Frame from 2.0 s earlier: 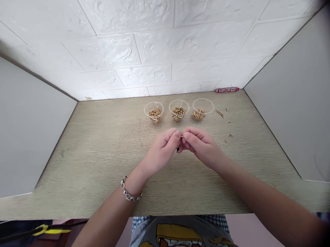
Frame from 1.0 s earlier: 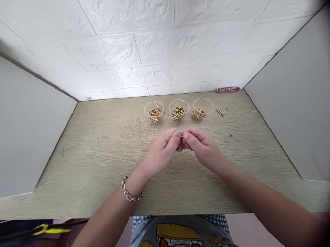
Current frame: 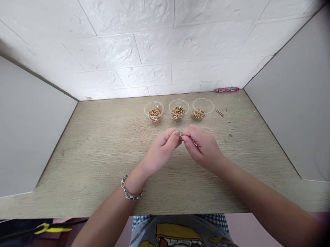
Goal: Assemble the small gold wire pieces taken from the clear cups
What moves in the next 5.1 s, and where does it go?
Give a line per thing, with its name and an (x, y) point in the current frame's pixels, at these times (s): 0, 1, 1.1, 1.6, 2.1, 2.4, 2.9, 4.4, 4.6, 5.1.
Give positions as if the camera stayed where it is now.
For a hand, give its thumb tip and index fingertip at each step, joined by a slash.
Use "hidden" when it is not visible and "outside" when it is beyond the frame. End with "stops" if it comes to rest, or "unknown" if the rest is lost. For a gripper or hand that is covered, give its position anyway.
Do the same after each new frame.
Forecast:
left hand: (180, 130)/(175, 145) (182, 131)/(176, 145) (183, 131)/(177, 146) (182, 133)/(175, 147) (184, 135)/(177, 149) (183, 130)/(177, 145) (171, 123)/(171, 138) (179, 129)/(179, 146) (181, 133)/(179, 146) (183, 132)/(184, 143)
right hand: (183, 138)/(183, 145) (184, 138)/(184, 147) (184, 136)/(184, 146) (181, 136)/(186, 146) (187, 142)/(185, 151) (190, 136)/(189, 142) (187, 131)/(185, 133) (183, 127)/(186, 140) (183, 129)/(188, 143) (184, 130)/(190, 141)

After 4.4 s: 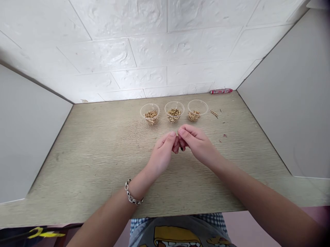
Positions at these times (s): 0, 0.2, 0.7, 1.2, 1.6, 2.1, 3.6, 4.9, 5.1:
left hand: (175, 131)/(174, 148) (176, 135)/(175, 148) (179, 134)/(180, 145) (179, 134)/(181, 143) (179, 134)/(183, 144) (180, 134)/(181, 146) (179, 139)/(179, 147) (177, 138)/(177, 148) (179, 135)/(177, 147)

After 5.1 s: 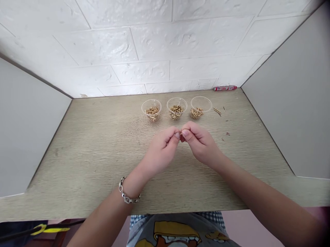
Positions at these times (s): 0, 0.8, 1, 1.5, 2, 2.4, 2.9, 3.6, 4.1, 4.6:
left hand: (181, 132)/(179, 144) (179, 131)/(179, 142) (179, 132)/(179, 144) (178, 132)/(179, 144) (178, 131)/(179, 143) (179, 132)/(179, 144) (180, 133)/(181, 145) (178, 132)/(178, 143) (179, 131)/(183, 135) (179, 137)/(184, 140)
right hand: (182, 131)/(183, 141) (181, 131)/(182, 141) (182, 129)/(182, 140) (182, 128)/(183, 139) (183, 128)/(185, 141) (182, 129)/(184, 141) (183, 130)/(184, 142) (182, 131)/(183, 142) (184, 125)/(183, 129) (179, 129)/(179, 132)

